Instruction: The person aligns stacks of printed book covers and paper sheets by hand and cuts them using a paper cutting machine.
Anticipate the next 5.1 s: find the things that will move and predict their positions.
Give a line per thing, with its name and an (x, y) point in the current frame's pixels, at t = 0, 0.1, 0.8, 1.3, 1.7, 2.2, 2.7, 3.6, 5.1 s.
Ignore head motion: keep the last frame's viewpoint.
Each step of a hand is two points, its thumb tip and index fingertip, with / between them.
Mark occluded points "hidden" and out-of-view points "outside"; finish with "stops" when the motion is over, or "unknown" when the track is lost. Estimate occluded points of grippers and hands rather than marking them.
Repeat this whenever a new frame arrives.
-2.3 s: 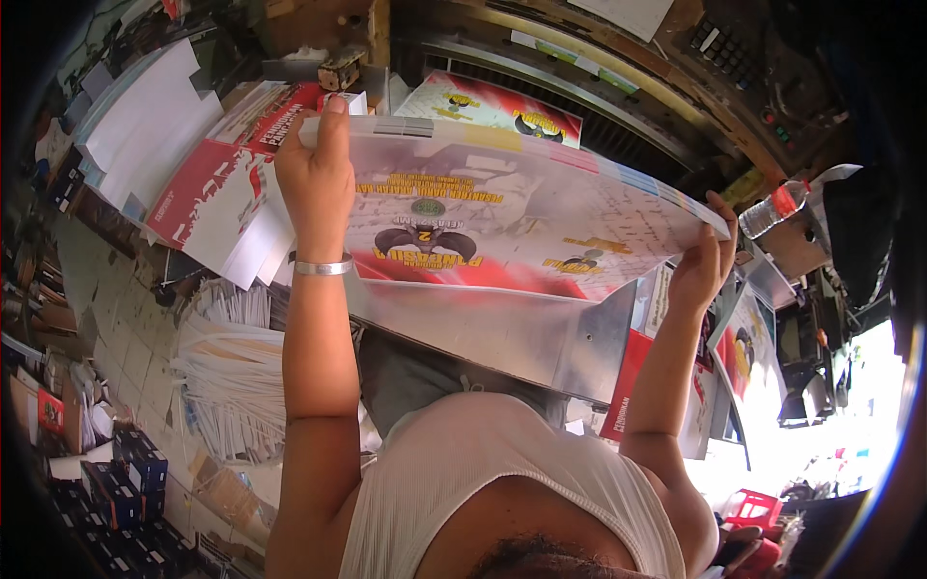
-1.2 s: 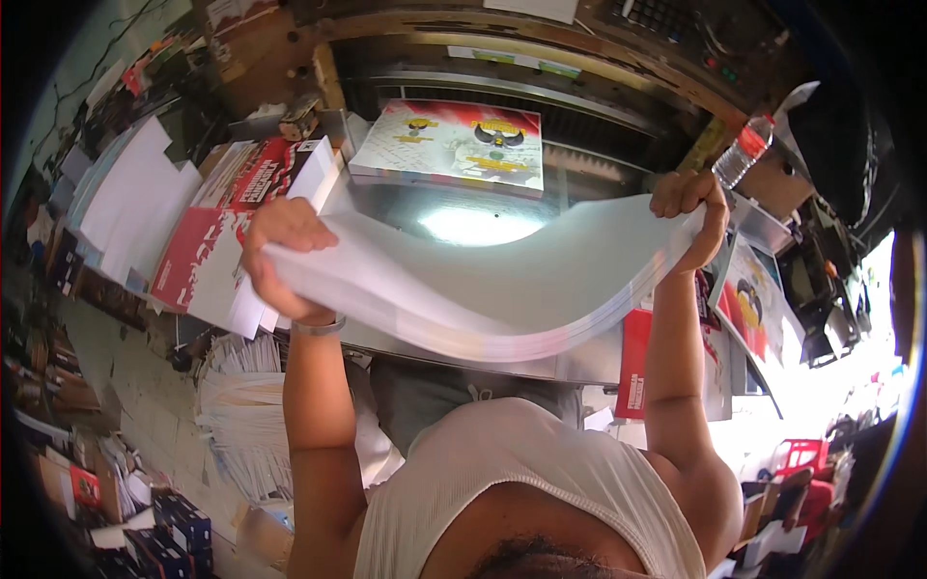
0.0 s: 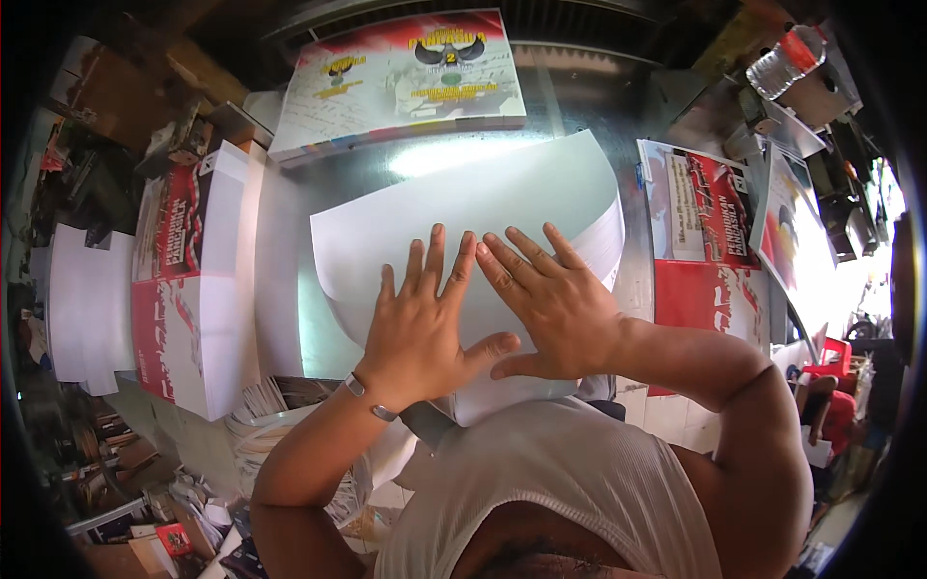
stack of printed Pancasila book covers with white backs: (471, 268) (470, 266) (472, 278) (491, 301) (489, 299) (490, 281) (496, 330) (491, 290) (484, 301)
left hand: (513, 346)/(466, 239) (502, 342)/(459, 245) (441, 378)/(395, 310) (284, 405)/(283, 335) (310, 295)/(340, 292) (274, 210)/(326, 188) (459, 276)/(424, 217) (396, 262)/(353, 213) (315, 238)/(318, 230)
right hand: (498, 366)/(492, 247) (504, 359)/(500, 245) (574, 357)/(576, 261) (703, 320)/(667, 246) (665, 194)/(613, 201) (634, 85)/(570, 115) (509, 278)/(496, 199) (547, 232)/(535, 168) (576, 175)/(589, 146)

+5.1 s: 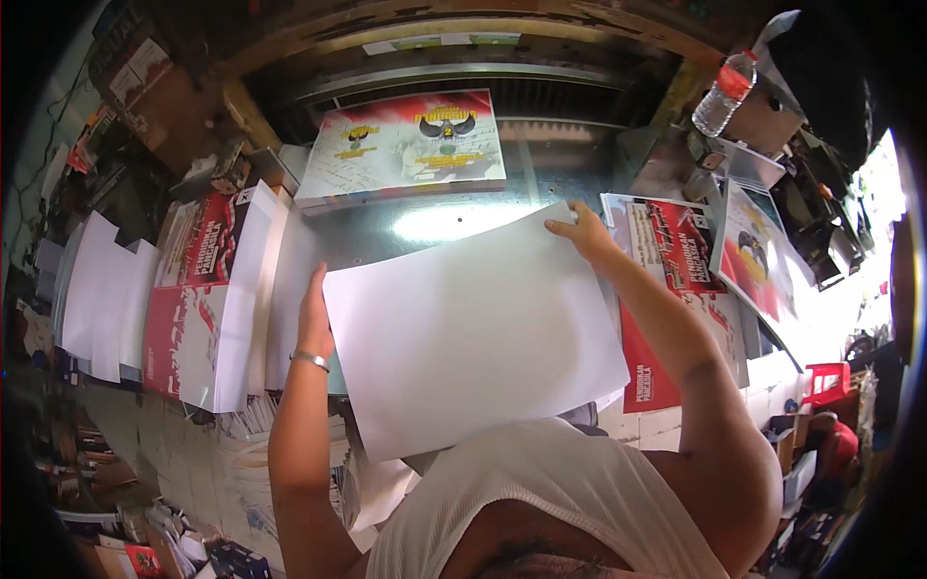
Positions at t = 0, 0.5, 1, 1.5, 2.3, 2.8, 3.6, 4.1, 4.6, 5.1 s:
stack of printed Pancasila book covers with white backs: (471, 333) (489, 341) (457, 286) (441, 237) (481, 343) (477, 337) (456, 278) (458, 277) (460, 277) (473, 283)
left hand: (330, 269)/(331, 266) (380, 289)/(361, 278) (239, 291)/(262, 310) (243, 292)/(243, 267) (266, 377)/(282, 358) (304, 399)/(293, 360) (323, 356)/(322, 338) (328, 344)/(303, 310) (323, 344)/(299, 313) (288, 334)/(274, 312)
right hand: (548, 224)/(561, 201) (527, 242)/(550, 235) (630, 173)/(621, 180) (615, 189)/(603, 174) (649, 296)/(631, 275) (636, 300)/(623, 258) (595, 298)/(591, 269) (593, 287)/(599, 250) (591, 281)/(600, 244) (582, 280)/(606, 243)

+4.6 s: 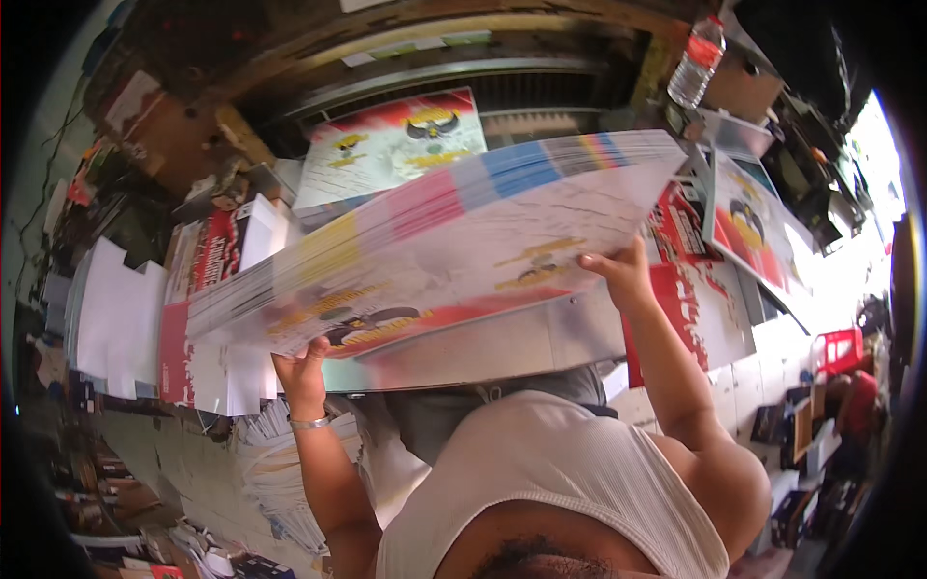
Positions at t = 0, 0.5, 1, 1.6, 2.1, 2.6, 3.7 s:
stack of printed Pancasila book covers with white backs: (452, 268) (465, 272) (447, 271) (453, 264) (445, 277) (434, 278) (481, 267)
left hand: (328, 343)/(304, 316) (294, 336)/(281, 317) (297, 336)/(287, 318) (302, 324)/(289, 296) (283, 330)/(281, 304) (277, 373)/(181, 335) (399, 243)/(329, 227)
right hand: (579, 260)/(586, 224) (570, 260)/(590, 222) (581, 240)/(588, 219) (593, 218)/(684, 151) (531, 209)/(500, 150) (518, 236)/(510, 194) (501, 239)/(504, 190)

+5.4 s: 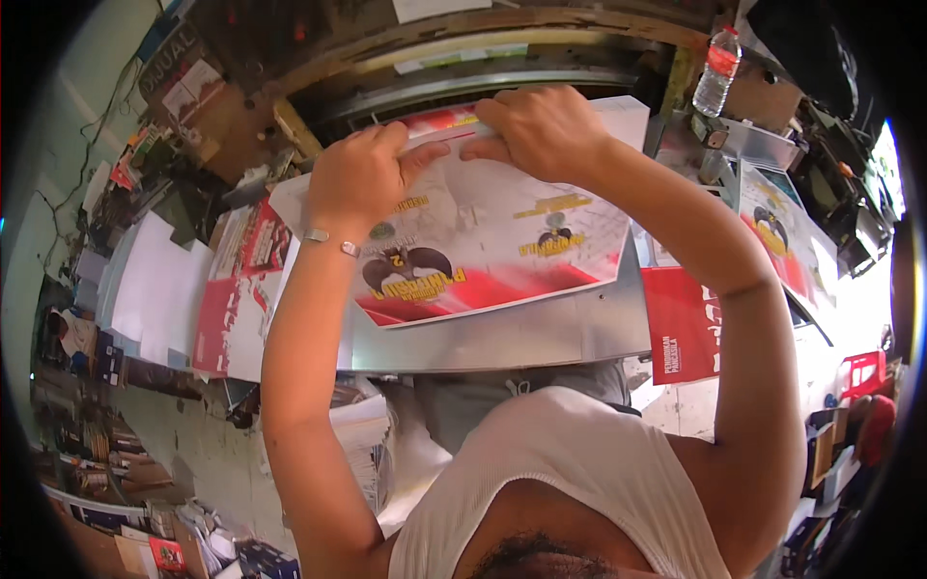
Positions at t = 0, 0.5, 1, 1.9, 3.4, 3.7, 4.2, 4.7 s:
stack of printed Pancasila book covers with white backs: (478, 232) (508, 285) (500, 299) (505, 290) (481, 218) (483, 212) (471, 212) (466, 201)
left hand: (448, 159)/(393, 160) (507, 355)/(457, 351) (513, 374)/(464, 378) (519, 364)/(469, 365) (380, 260)/(351, 225) (394, 271)/(361, 234) (382, 276)/(364, 257) (369, 297)/(341, 269)
right hand: (478, 161)/(505, 130) (531, 354)/(550, 324) (532, 379)/(550, 355) (538, 367)/(555, 342) (587, 207)/(589, 172) (588, 218)/(597, 175) (570, 231)/(574, 197) (571, 244)/(593, 194)

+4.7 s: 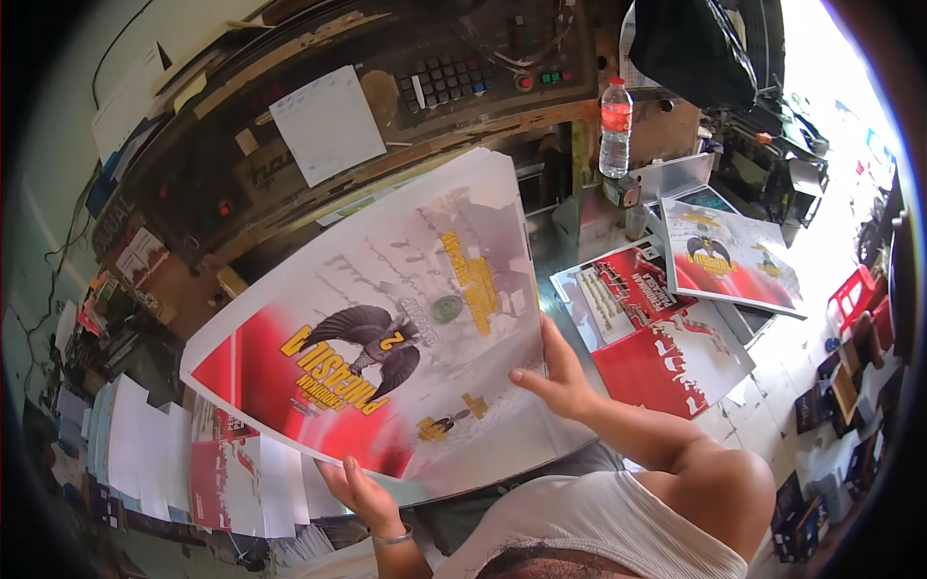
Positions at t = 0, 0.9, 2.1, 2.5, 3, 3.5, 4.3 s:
stack of printed Pancasila book covers with white backs: (406, 355) (420, 376) (446, 366) (453, 364) (446, 353) (448, 346) (445, 343)
left hand: (343, 456)/(312, 432) (362, 449)/(350, 439) (359, 464)/(340, 445) (366, 464)/(348, 448) (364, 461)/(344, 446) (368, 459)/(352, 444) (375, 440)/(371, 426)
right hand: (512, 367)/(522, 312) (522, 389)/(522, 338) (559, 372)/(568, 333) (567, 369)/(574, 335) (560, 369)/(562, 340) (562, 361)/(571, 322) (536, 380)/(541, 335)

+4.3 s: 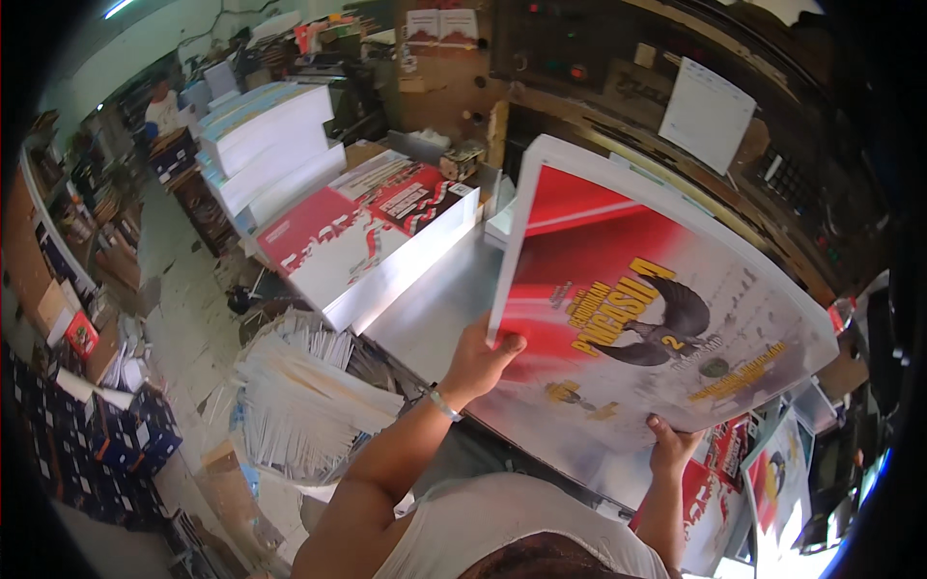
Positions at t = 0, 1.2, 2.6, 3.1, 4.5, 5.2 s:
stack of printed Pancasila book covers with white backs: (637, 333) (603, 334) (616, 346) (593, 387) (544, 393) (541, 392)
left hand: (526, 341)/(524, 326) (466, 283)/(466, 283) (514, 210)/(498, 206) (553, 224)/(519, 228) (409, 375)/(406, 390) (419, 378)/(408, 403)
right hand: (645, 422)/(675, 398) (748, 313)/(750, 225) (741, 380)/(745, 316) (645, 448)/(650, 417) (613, 462)/(610, 453) (618, 460)/(615, 451)

